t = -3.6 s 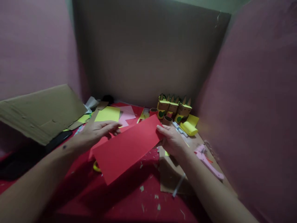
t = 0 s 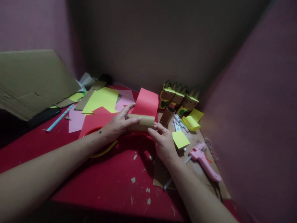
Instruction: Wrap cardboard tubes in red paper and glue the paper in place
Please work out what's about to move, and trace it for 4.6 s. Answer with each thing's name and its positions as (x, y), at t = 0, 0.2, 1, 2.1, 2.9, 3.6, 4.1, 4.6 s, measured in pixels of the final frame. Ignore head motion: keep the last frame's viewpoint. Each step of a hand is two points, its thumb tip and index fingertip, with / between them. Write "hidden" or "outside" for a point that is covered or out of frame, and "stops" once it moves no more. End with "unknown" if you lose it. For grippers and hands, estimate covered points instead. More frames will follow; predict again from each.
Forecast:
red paper strip: (146, 104) (147, 99) (148, 109) (146, 107) (147, 108) (143, 127) (141, 128) (138, 129)
pink hot glue gun: (203, 160) (203, 160) (203, 160) (203, 160) (203, 160) (203, 160) (203, 160) (199, 154)
left hand: (141, 118)/(137, 106) (140, 117)/(133, 97) (142, 125)/(143, 122) (140, 121)/(141, 119) (140, 123)/(139, 128) (139, 128)/(138, 125) unknown
right hand: (148, 129)/(149, 127) (146, 131)/(147, 127) (147, 141)/(143, 128) (141, 134)/(140, 130) (149, 127)/(149, 124) (151, 124)/(149, 123) (160, 134)/(159, 123) (206, 168)/(205, 148)

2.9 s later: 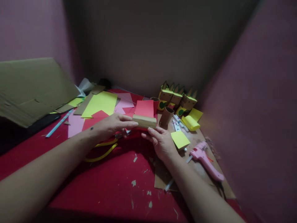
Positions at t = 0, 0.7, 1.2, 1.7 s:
red paper strip: (145, 110) (142, 128) (139, 129) (137, 131)
brown cardboard tube: (144, 122) (144, 121) (140, 120) (136, 120)
pink hot glue gun: (204, 159) (204, 159) (204, 159) (201, 154)
right hand: (147, 128)/(148, 125) (150, 125)/(148, 124) (159, 135)/(157, 124) (209, 168)/(207, 147)

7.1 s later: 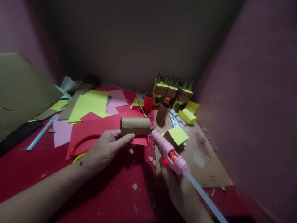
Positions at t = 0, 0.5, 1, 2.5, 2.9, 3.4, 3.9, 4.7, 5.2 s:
red paper strip: (138, 141) (139, 141) (137, 135) (145, 142) stops
brown cardboard tube: (135, 126) (135, 126) (132, 122) (145, 130) (149, 132) stops
pink hot glue gun: hidden hidden (211, 144) (209, 154) stops
left hand: (137, 136)/(136, 144) (137, 134)/(134, 144) (135, 132)/(131, 140) (140, 155)/(145, 146) (142, 147)/(144, 146) (138, 146)/(139, 147) (137, 145)/(140, 137) (140, 144)/(138, 145) (139, 145)/(141, 139)

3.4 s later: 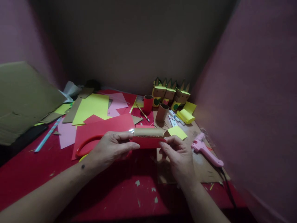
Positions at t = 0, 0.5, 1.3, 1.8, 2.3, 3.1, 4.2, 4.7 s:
red paper strip: (148, 142) (147, 142) (148, 142) (147, 142) (148, 142) (145, 143) (143, 147) (145, 142)
left hand: (140, 144)/(140, 146) (139, 143)/(142, 137) (141, 143)/(140, 144) (141, 143)/(142, 138) (141, 144)/(143, 140) (142, 139)/(140, 137) (144, 143)/(144, 142) (140, 137)/(143, 134)
right hand: (159, 142)/(163, 146) (159, 142)/(164, 146) (160, 140)/(166, 145) (159, 141)/(166, 146) (159, 140)/(166, 146) (155, 142)/(158, 141) (144, 147)/(144, 143) (158, 137)/(148, 137)

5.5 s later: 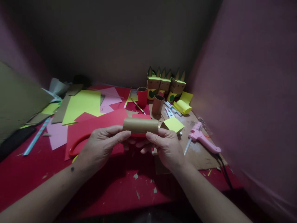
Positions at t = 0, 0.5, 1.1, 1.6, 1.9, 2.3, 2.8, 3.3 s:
red paper strip: (140, 135) (141, 117) (138, 144) (139, 120) (134, 107) (140, 147) (143, 139) (132, 129)
brown cardboard tube: (141, 126) (143, 126) (148, 124) (145, 130) (142, 134) hidden hidden hidden
left hand: (133, 132)/(136, 133) (138, 140)/(140, 129) (120, 118)/(118, 123) (129, 124)/(133, 130) (127, 128)/(131, 123) (135, 140)/(137, 130) (133, 140)/(137, 134) (124, 133)/(129, 122)
right hand: (144, 133)/(140, 133) (146, 133)/(143, 132) (151, 130)/(149, 128) (149, 137)/(146, 131) (148, 139)/(145, 134) (142, 141)/(140, 138) (139, 136)/(141, 126) (141, 126)/(150, 117)

